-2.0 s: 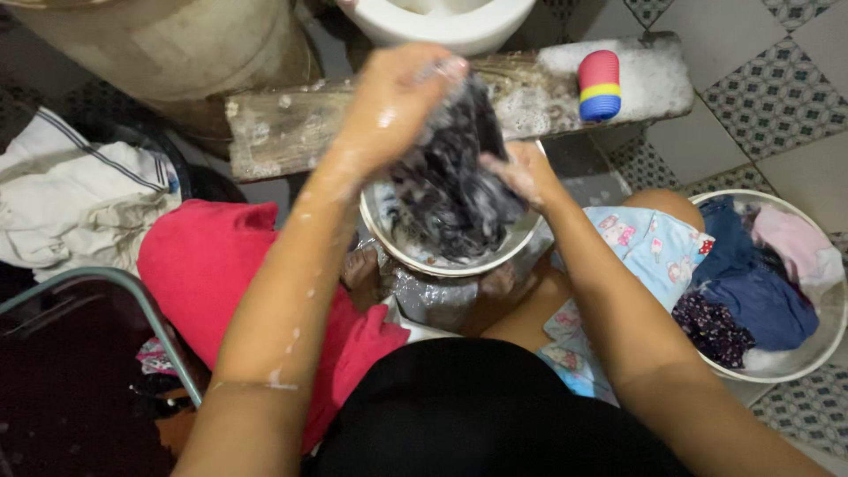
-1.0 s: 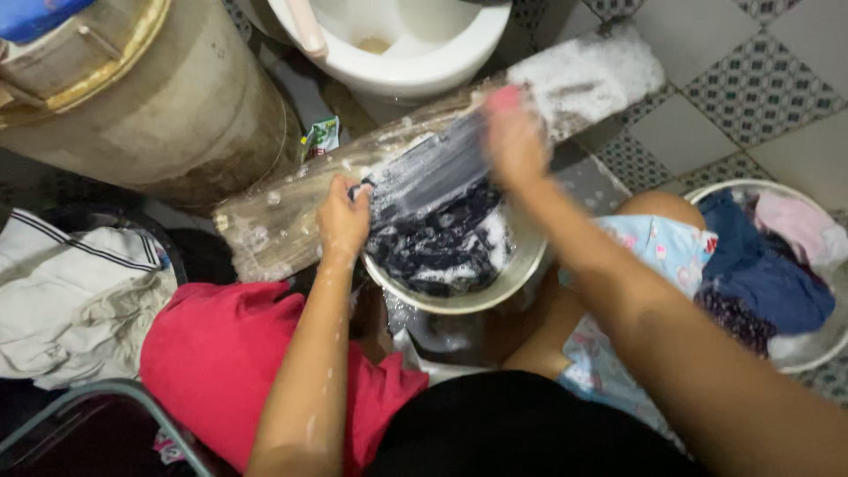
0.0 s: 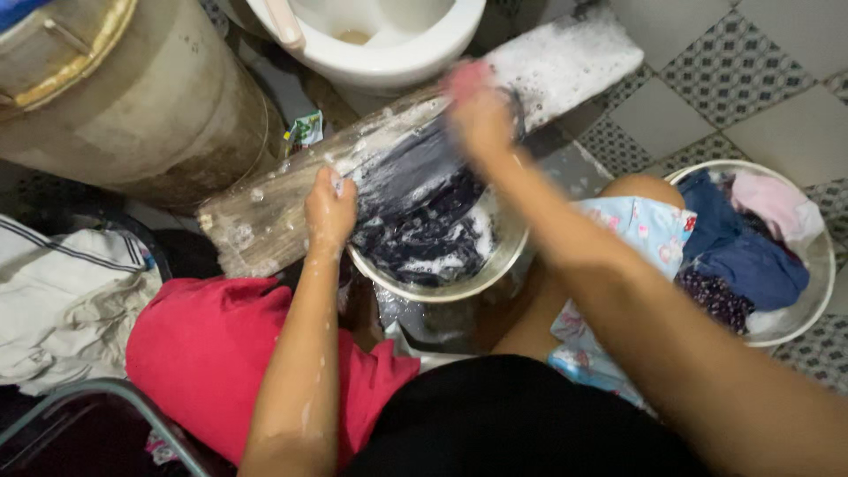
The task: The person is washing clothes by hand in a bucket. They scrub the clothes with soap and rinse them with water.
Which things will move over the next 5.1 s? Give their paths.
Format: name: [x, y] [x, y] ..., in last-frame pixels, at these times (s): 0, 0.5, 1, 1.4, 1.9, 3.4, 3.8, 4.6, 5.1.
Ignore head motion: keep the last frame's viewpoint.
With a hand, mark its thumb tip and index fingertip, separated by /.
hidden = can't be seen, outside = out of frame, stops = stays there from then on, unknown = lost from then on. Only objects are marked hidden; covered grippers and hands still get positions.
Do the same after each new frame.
dark soapy garment: [421, 199] [427, 199] [426, 167] [415, 213] [406, 211] [464, 195] [463, 203] [436, 196] [469, 186]
pink, yellow and blue scrub brush: [468, 87] [511, 138] [592, 34] [408, 189] [464, 117] [597, 133] [695, 47] [451, 102] [403, 150]
left hand: [347, 181]/[337, 181] [375, 237]/[333, 219] [322, 165]/[354, 155] [327, 201]/[337, 204] [328, 207]/[340, 212] [406, 200]/[413, 171] [332, 138]/[351, 128] [336, 179]/[323, 188] [326, 174]/[313, 185]
right hand: [455, 94]/[458, 83] [480, 126]/[536, 78] [546, 39]/[562, 30] [407, 194]/[399, 167] [436, 131]/[432, 111] [582, 94]/[551, 63] [682, 29]/[683, 17] [420, 125]/[410, 101] [410, 150]/[402, 129]

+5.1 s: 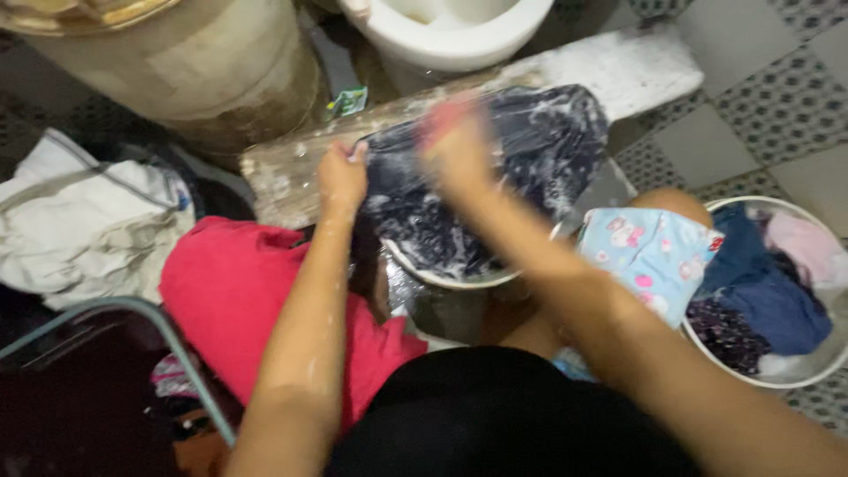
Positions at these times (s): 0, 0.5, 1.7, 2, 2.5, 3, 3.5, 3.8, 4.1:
dark soapy garment: [497, 179] [497, 181] [480, 226] [447, 218] [475, 213] [516, 228] [556, 282] [566, 291] [448, 245]
pink, yellow and blue scrub brush: [444, 126] [566, 135] [463, 212] [515, 93] [538, 99] stops
left hand: [363, 144]/[349, 152] [442, 218]/[425, 200] [440, 249]/[435, 242] [428, 197]/[414, 201] [440, 126]/[437, 149] [475, 157]/[485, 159] [492, 162]/[500, 142] [404, 58]/[431, 56] [477, 153]/[494, 157]
right hand: [448, 131]/[445, 109] [541, 152]/[561, 136] [461, 229]/[464, 204] [500, 131]/[517, 80] [457, 154]/[461, 136] [446, 154]/[452, 164] [431, 51]/[443, 50] [475, 140]/[491, 114] [449, 136]/[458, 149]

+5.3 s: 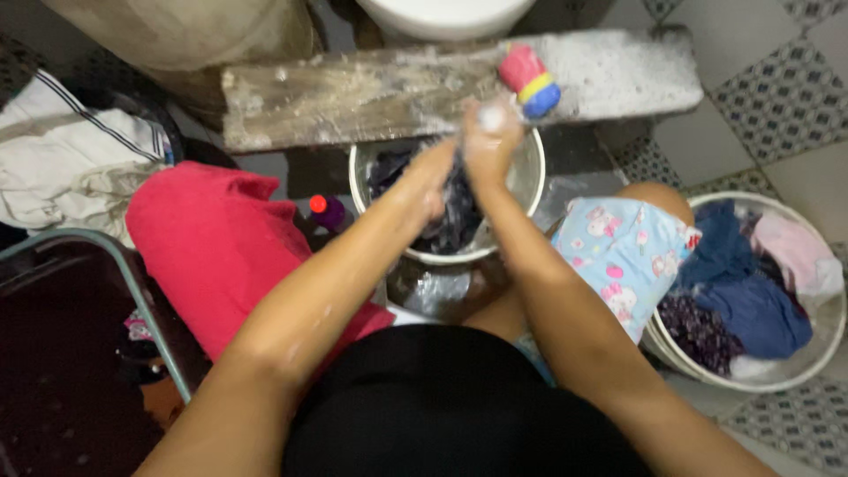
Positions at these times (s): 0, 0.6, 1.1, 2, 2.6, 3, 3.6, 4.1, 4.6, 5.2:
dark soapy garment: [450, 209] [444, 205] [421, 178] [421, 178] [421, 178] [427, 196] [425, 178] [388, 163] [439, 179] [424, 184]
light blue cartoon-print cloth: [620, 262] [620, 262] [620, 262] [554, 246] [552, 283] [590, 269] stops
left hand: [453, 127]/[470, 141] [466, 125]/[480, 136] [513, 191]/[494, 177] [495, 283]/[493, 263] [471, 299]/[483, 285] [433, 175]/[411, 162] [438, 115]/[442, 104] [416, 101]/[438, 111] [452, 140]/[457, 131] [430, 120]/[441, 129]
right hand: [468, 114]/[474, 117] [447, 109]/[447, 111] [529, 156]/[534, 139] [599, 116]/[604, 118] [531, 187]/[532, 177] [460, 184]/[457, 183] [474, 191]/[472, 159] [444, 139]/[451, 129] [478, 112]/[487, 136] [496, 108]/[502, 104]

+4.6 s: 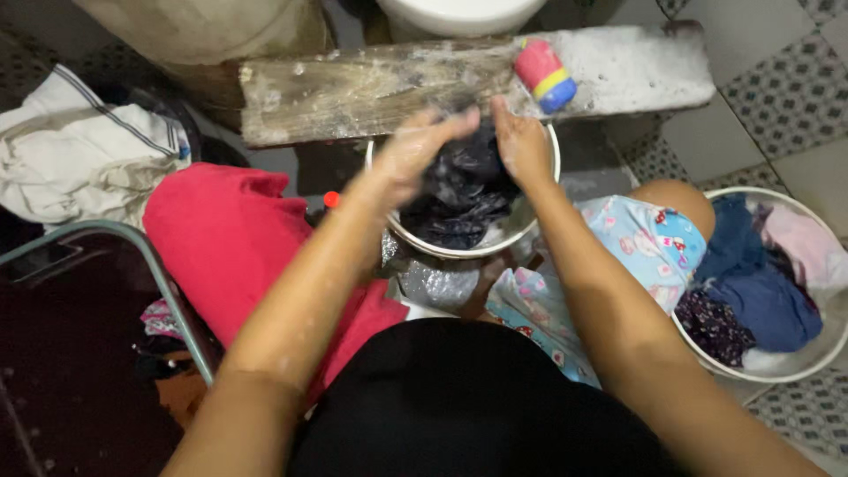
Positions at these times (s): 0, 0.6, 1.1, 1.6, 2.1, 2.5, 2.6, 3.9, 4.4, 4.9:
dark soapy garment: [464, 183] [466, 191] [462, 253] [492, 240] [450, 229] [495, 164] [498, 168] [473, 148] [465, 219] [488, 188]
left hand: [460, 141]/[465, 132] [438, 121]/[448, 131] [491, 152]/[489, 147] [491, 175]/[478, 183] [450, 128]/[465, 147] [480, 166]/[472, 177] [472, 152]/[464, 166] [458, 6]/[473, 10] [472, 123]/[491, 121] [494, 93]/[505, 94]
right hand: [484, 114]/[493, 137] [507, 110]/[512, 106] [471, 103]/[500, 112] [542, 83]/[573, 86] [465, 107]/[468, 121] outside/[623, 22] outside/[627, 13] [493, 122]/[512, 87] [473, 120]/[485, 115] [488, 114]/[473, 109]

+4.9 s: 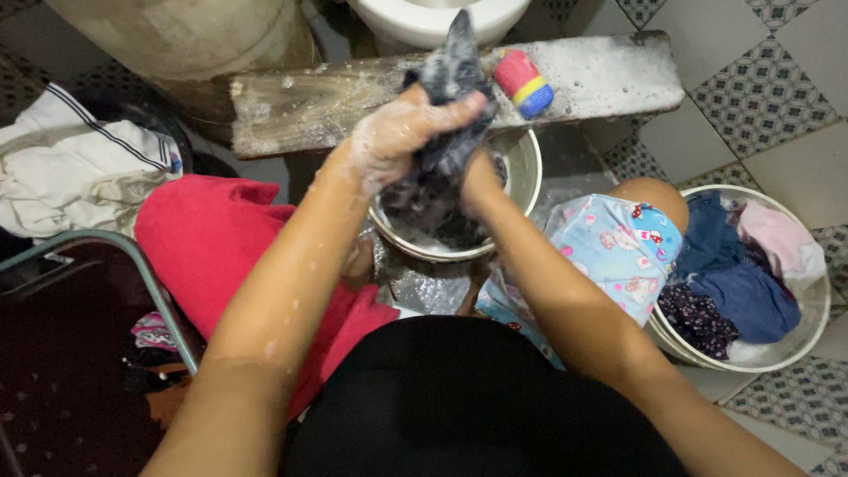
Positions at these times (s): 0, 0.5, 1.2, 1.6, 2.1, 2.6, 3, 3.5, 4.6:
dark soapy garment: [444, 159] [419, 126] [444, 199] [438, 177] [454, 208] [449, 195] [445, 201] [460, 200] [493, 160]
left hand: [468, 96]/[479, 99] [381, 62]/[410, 83] [463, 148]/[471, 145] [429, 101]/[434, 111] [460, 133]/[476, 146] [473, 152]/[478, 141] [470, 134]/[488, 139] [451, 99]/[443, 105] [444, 148]/[438, 151]
right hand: [468, 122]/[454, 118] [513, 106]/[503, 87] [463, 94]/[464, 123] [447, 137]/[453, 137] [452, 110]/[457, 128] [482, 101]/[467, 116] [442, 95]/[447, 102] [450, 146]/[471, 147] [510, 24]/outside

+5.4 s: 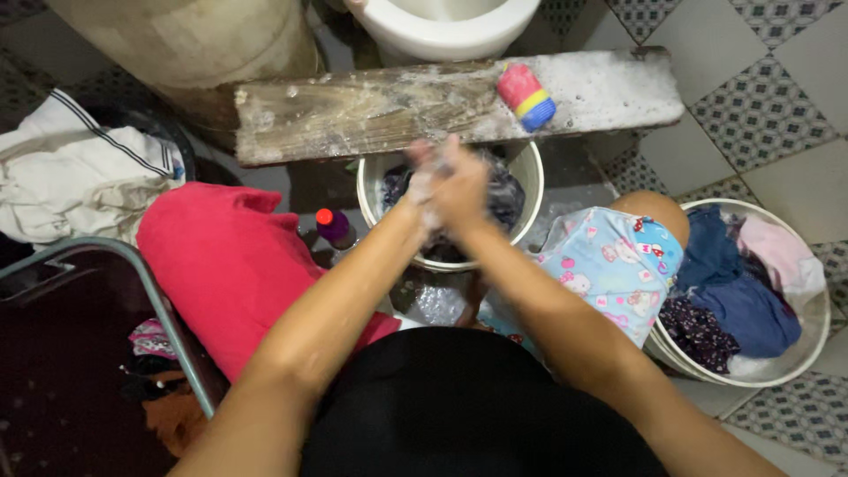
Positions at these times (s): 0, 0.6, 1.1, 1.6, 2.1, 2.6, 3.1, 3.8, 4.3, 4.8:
dark soapy garment: [464, 205] [446, 174] [475, 188] [464, 198] [484, 163] [457, 197] [474, 197] [470, 153] [458, 166] [458, 187]
left hand: [474, 151]/[487, 164] [371, 112]/[401, 108] [479, 134]/[496, 145] [402, 148]/[393, 137] [441, 145]/[462, 159] [467, 156]/[484, 178] [454, 147]/[477, 163] [501, 179]/[491, 176] [423, 117]/[438, 119] [424, 126]/[438, 134]
right hand: [464, 112]/[471, 124] [438, 171]/[454, 134] [420, 153]/[436, 166] [519, 141]/[523, 140] [516, 85]/[519, 61] [474, 126]/[465, 127] [437, 149]/[443, 155] [457, 6]/[487, 25] [440, 166]/[443, 145] [492, 124]/[502, 142]

